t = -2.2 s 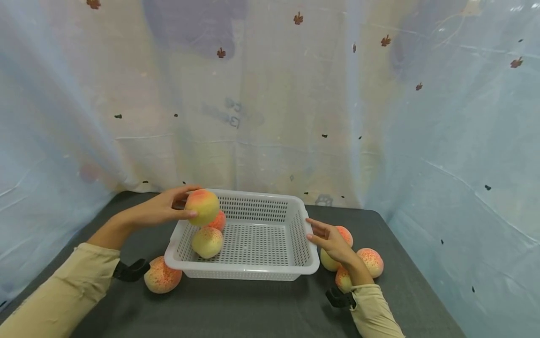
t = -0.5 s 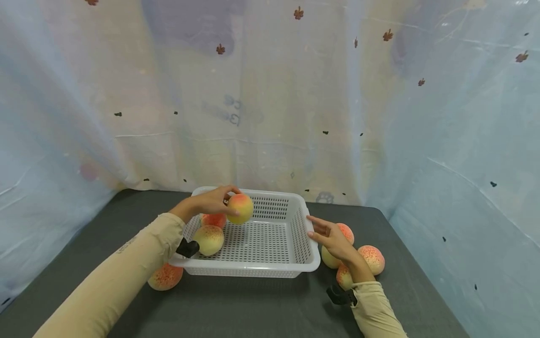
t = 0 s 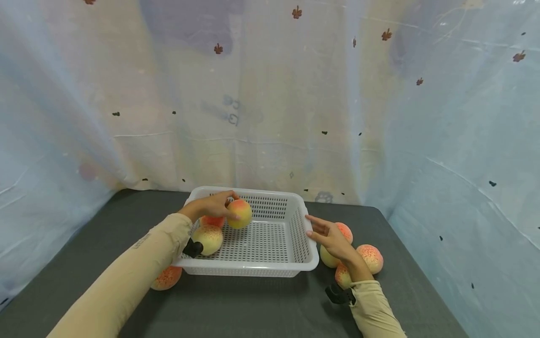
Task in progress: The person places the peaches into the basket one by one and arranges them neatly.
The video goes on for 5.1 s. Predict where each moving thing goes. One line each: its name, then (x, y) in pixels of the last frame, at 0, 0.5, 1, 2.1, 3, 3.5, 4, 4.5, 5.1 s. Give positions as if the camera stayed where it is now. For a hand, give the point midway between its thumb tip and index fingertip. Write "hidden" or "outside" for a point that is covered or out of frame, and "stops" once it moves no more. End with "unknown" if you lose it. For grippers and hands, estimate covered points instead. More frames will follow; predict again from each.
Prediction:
left hand: (237, 210) (236, 214) (234, 214) (195, 183) (152, 209) (148, 226) (152, 242) (159, 258) (150, 267)

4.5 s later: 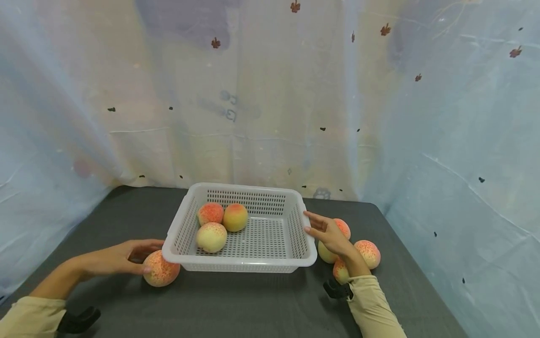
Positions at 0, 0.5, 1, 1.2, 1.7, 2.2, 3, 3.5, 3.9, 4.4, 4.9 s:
red-speckled peach: (160, 269) (156, 272) (153, 275) (152, 276) (138, 268) (127, 257) (124, 243) (130, 237) (138, 232) (153, 227) (169, 224)
left hand: (157, 255) (149, 264) (149, 266) (148, 267) (132, 261) (122, 250) (119, 236) (122, 230) (131, 225) (146, 221) (163, 220)

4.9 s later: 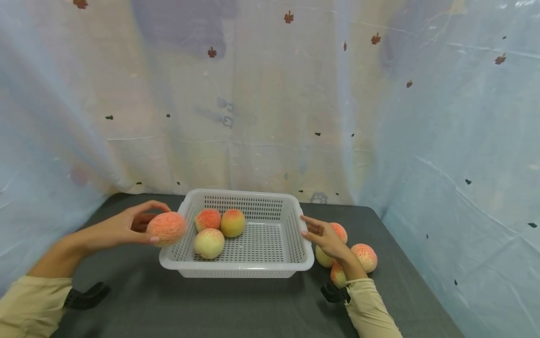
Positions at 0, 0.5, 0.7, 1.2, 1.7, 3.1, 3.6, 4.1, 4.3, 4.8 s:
red-speckled peach: (166, 229) (183, 229) (188, 230) (200, 233) (209, 241) (215, 250) (219, 252) (237, 251) (236, 250) (229, 254)
left hand: (160, 225) (177, 227) (182, 228) (195, 230) (207, 235) (212, 249) (218, 252) (220, 252) (220, 252) (219, 245)

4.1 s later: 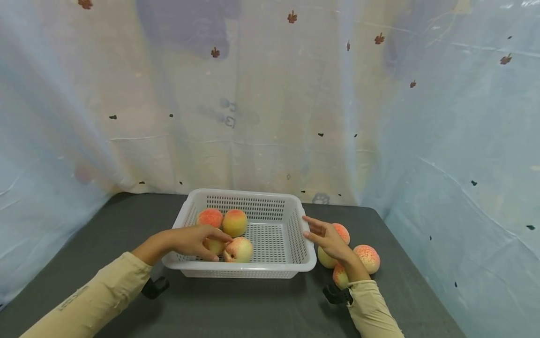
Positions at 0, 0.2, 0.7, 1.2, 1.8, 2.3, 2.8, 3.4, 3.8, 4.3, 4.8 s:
left hand: (222, 252) (222, 252) (221, 244) (216, 230) (205, 215) (195, 207) (191, 203) (187, 201) (180, 201) (176, 206) (180, 215)

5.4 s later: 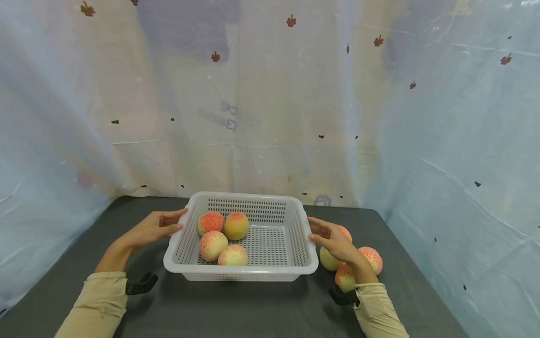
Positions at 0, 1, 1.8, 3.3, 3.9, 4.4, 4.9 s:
red-speckled peach: (370, 261) (370, 261) (370, 261) (369, 262) (368, 262) (371, 256) (371, 245)
right hand: (305, 227) (327, 216) (354, 227) (368, 253) (366, 255) (368, 249) (369, 238)

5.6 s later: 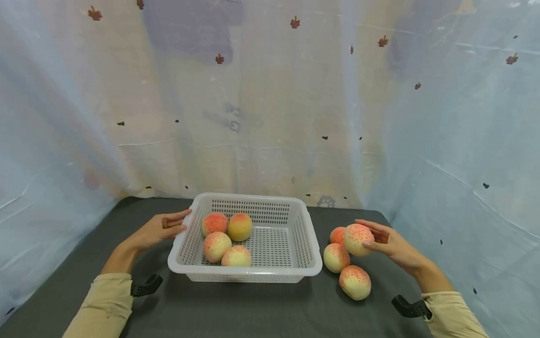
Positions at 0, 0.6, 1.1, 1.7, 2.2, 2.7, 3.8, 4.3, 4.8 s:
red-speckled peach: (359, 239) (342, 236) (327, 236) (309, 239) (292, 241) (280, 243) (267, 251) (267, 255) (264, 258)
right hand: (357, 232) (341, 230) (326, 230) (307, 232) (289, 235) (276, 236) (262, 245) (261, 250) (260, 256)

